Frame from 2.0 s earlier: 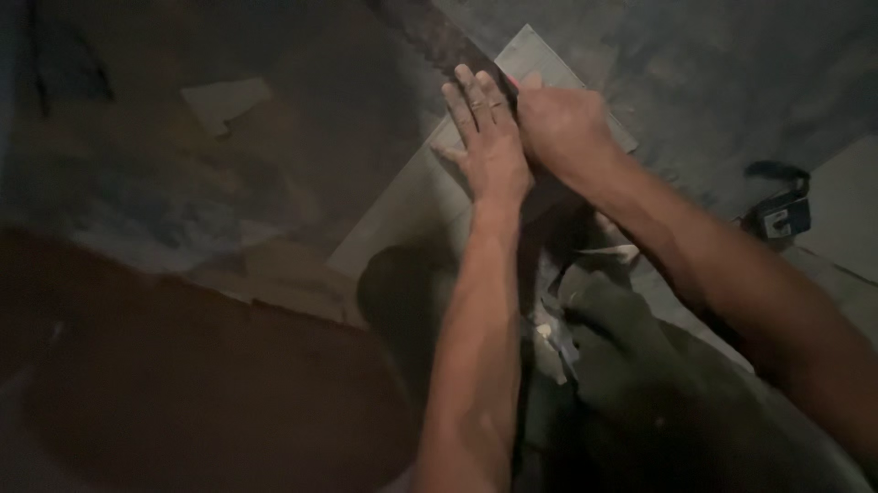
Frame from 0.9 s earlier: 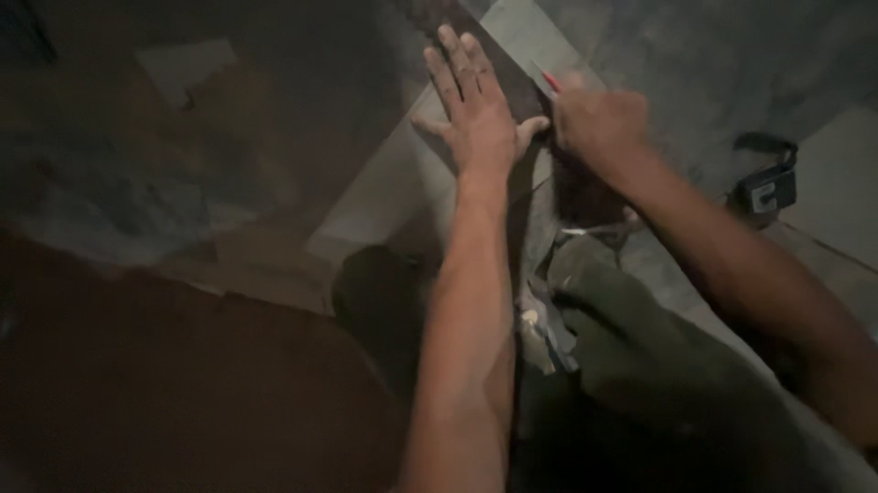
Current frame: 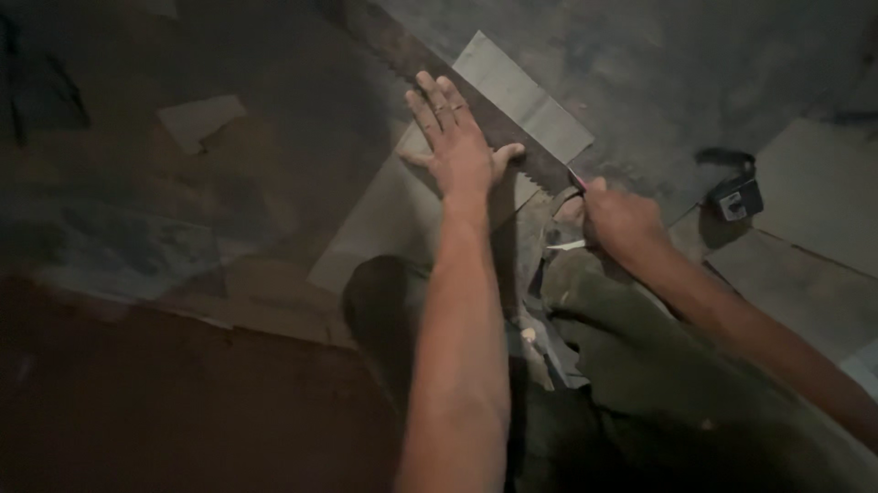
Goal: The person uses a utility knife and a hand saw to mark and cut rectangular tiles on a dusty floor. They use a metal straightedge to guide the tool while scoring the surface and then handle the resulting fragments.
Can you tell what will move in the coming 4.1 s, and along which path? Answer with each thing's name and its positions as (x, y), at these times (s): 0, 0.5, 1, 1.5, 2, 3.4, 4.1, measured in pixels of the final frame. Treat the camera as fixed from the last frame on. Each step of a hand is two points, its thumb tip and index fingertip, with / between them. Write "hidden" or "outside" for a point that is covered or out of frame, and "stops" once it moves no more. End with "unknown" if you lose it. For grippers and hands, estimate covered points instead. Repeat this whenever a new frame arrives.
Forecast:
red utility knife: (579, 182) (536, 125) (543, 82) (496, 86) hidden (548, 158) (553, 155)
rusty hand saw: (460, 93) (460, 93) (460, 93) (460, 93) (460, 93) (471, 92) (477, 88)
large wood-grain tile: (418, 212) (418, 212) (418, 212) (418, 212) (418, 212) (427, 200) (459, 186)
narrow tile strip: (524, 96) (524, 96) (499, 97) (477, 98) hidden (582, 57) (582, 57)
left hand: (524, 151)/(440, 80) (518, 150)/(431, 79) (520, 147)/(430, 76) (505, 149)/(427, 75) (514, 147)/(429, 74) (502, 166)/(414, 121) (486, 124)/(439, 47)
right hand: (588, 201)/(599, 202) (532, 142)/(554, 99) (517, 117)/(551, 92) (504, 119)/(516, 95) unknown

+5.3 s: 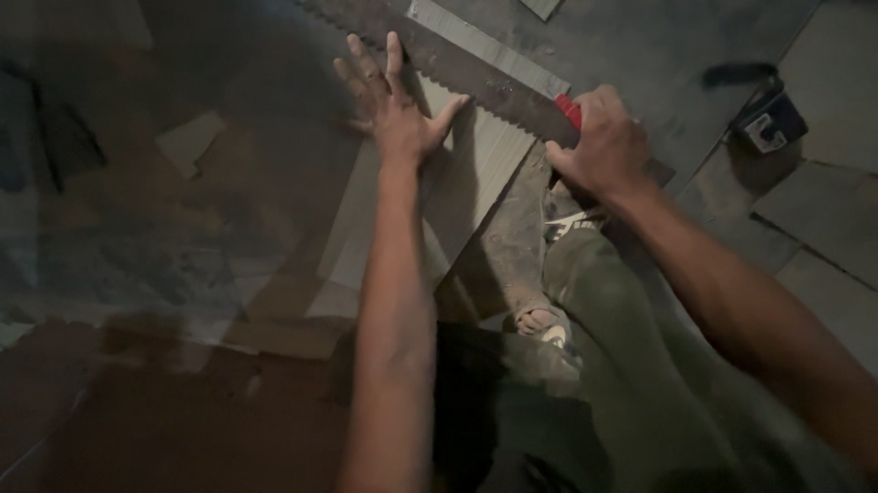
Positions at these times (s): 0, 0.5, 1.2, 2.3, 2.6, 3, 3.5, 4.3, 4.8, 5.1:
red utility knife: (569, 111) (573, 108) (575, 103) (573, 98) (572, 99) (575, 96) (579, 94) (462, 24) (433, 33) (434, 37)
rusty hand saw: (466, 75) (463, 68) (456, 65) (455, 66) (455, 70) (452, 68) (459, 62) outside stops
left hand: (474, 100)/(392, 28) (468, 102)/(411, 9) (470, 100)/(410, 6) (466, 97)/(408, 6) (465, 96)/(407, 9) (468, 95)/(409, 10) (471, 92)/(407, 13) (493, 97)/(401, 25) (464, 109)/(404, 36) (462, 105)/(406, 41)
right hand: (550, 144)/(577, 110) (551, 143)/(577, 112) (553, 137)/(585, 111) (550, 138)/(588, 113) (550, 141)/(587, 113) (550, 139)/(585, 109) (552, 138)/(587, 100) (466, 31)/(475, 30) (439, 42)/(450, 38) (437, 44)/(458, 50)

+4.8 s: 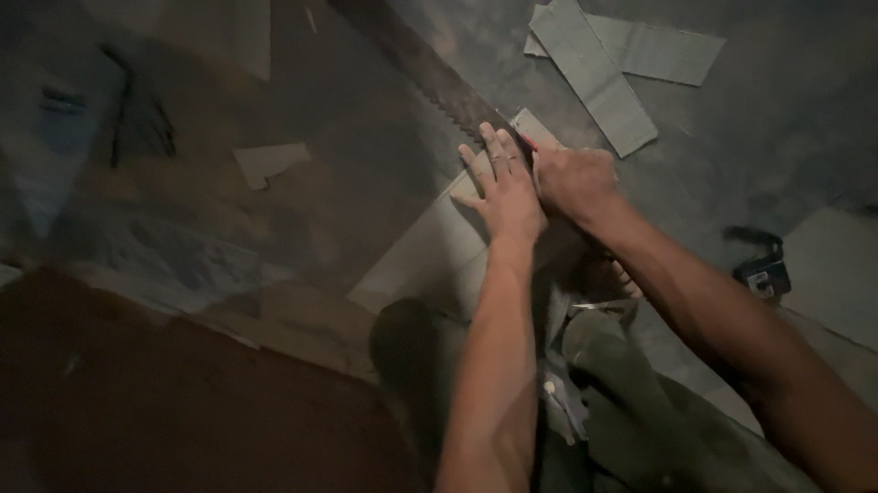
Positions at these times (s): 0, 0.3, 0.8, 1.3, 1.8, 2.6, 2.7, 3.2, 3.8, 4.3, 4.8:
red utility knife: (530, 142) (529, 145) (526, 152) (600, 230) (618, 223) (531, 147) (528, 147) (587, 209) (613, 232) (614, 240) (604, 235)
left hand: (532, 202)/(500, 132) (530, 198)/(499, 136) (524, 195)/(499, 134) (563, 220)/(494, 140) (566, 217)/(497, 139) (517, 198)/(501, 138) (517, 194)/(501, 137) (561, 218)/(495, 141) stops
right hand: (533, 153)/(542, 150) (531, 153)/(546, 161) (542, 173)/(553, 178) (610, 248)/(621, 254) (615, 230)/(627, 226) (528, 159)/(546, 160) (526, 159)/(544, 160) (593, 221)/(599, 217) (614, 243)/(631, 253) (618, 253)/(632, 254) (609, 245)/(622, 247)

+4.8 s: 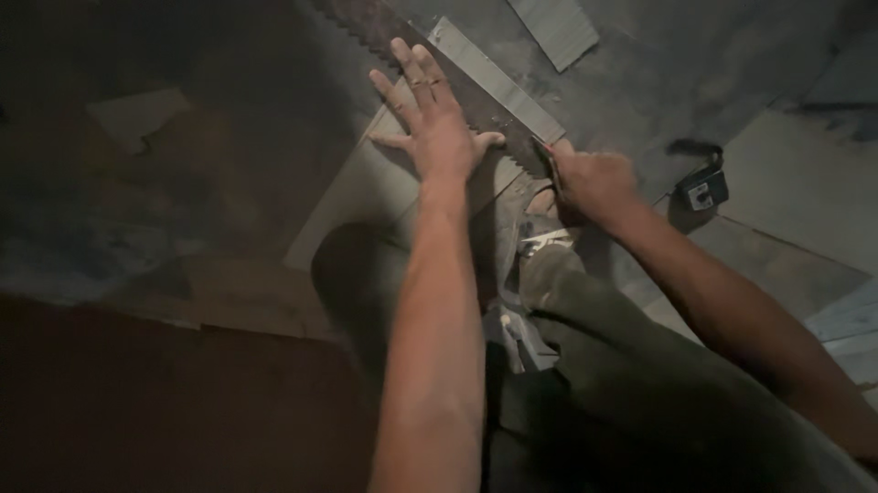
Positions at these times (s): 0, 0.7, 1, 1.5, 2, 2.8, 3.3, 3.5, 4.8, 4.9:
red utility knife: (549, 151) (457, 60) (449, 57) (542, 142) (548, 146) (572, 158) (547, 132) (558, 155) (532, 137) (534, 138)
rusty hand saw: (442, 71) (442, 71) (442, 71) (442, 71) (442, 71) (442, 71) (442, 71) (442, 71) (506, 190) (510, 191)
left hand: (504, 137)/(415, 47) (456, 124)/(417, 45) (456, 120)/(417, 43) (502, 135)/(412, 44) (503, 139)/(414, 51) (503, 138)/(413, 49) (505, 137)/(415, 44) (504, 130)/(413, 41) (408, 96)/(410, 36) (417, 99)/(413, 34)
right hand: (555, 162)/(568, 163) (456, 70)/(470, 69) (453, 72)/(470, 74) (547, 157)/(559, 162) (553, 159)/(562, 155) (567, 167)/(576, 164) (543, 150)/(550, 132) (541, 178)/(560, 152) (510, 172)/(544, 147) (512, 171)/(545, 147)

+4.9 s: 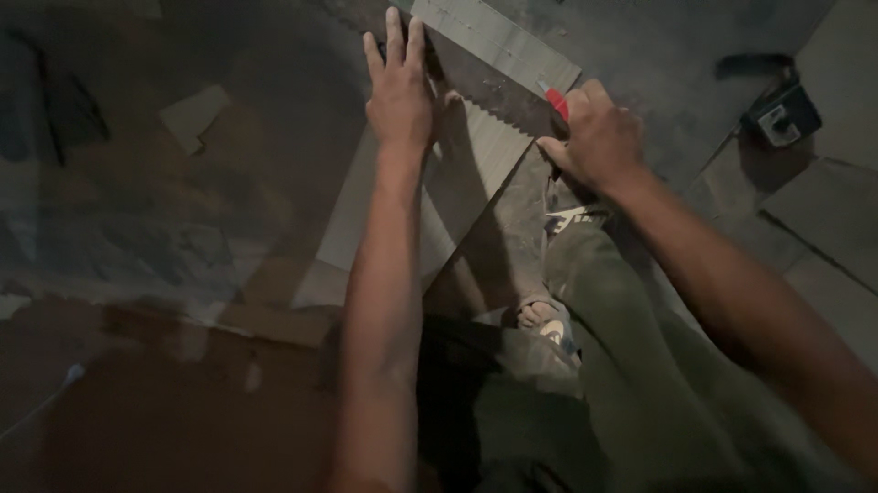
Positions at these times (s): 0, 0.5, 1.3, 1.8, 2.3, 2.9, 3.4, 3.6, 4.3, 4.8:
right hand: (538, 144)/(572, 110) (543, 145)/(581, 118) (554, 137)/(586, 124) (553, 138)/(582, 124) (552, 139)/(585, 122) (550, 139)/(583, 121) (544, 147)/(581, 121) (543, 146)/(579, 122) (539, 155)/(571, 124) (543, 147)/(577, 119)

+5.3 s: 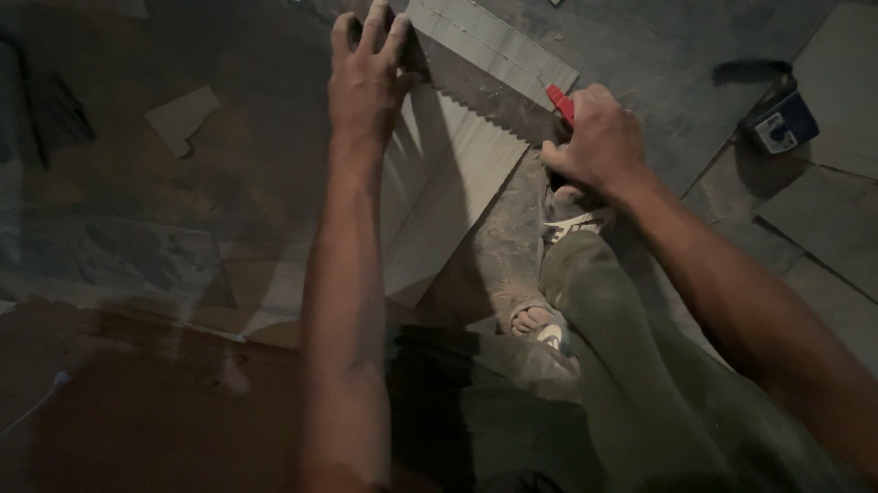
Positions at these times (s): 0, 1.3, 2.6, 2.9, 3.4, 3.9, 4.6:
red utility knife: (561, 104) (571, 101) (434, 37) (437, 41) (443, 48) (540, 114) (545, 110)
rusty hand saw: (466, 82) (466, 83) (358, 17) stops
left hand: (411, 82)/(404, 19) (411, 81)/(400, 17) (463, 112)/(416, 45) (459, 105)/(413, 39) (462, 125)/(421, 48) (506, 113)/(411, 42) (508, 115)/(410, 42)
right hand: (548, 142)/(577, 119) (550, 142)/(584, 117) (439, 42)/(450, 49) (439, 51)/(460, 55) (451, 69)/(470, 64) (549, 128)/(564, 131) (552, 120)/(566, 115)

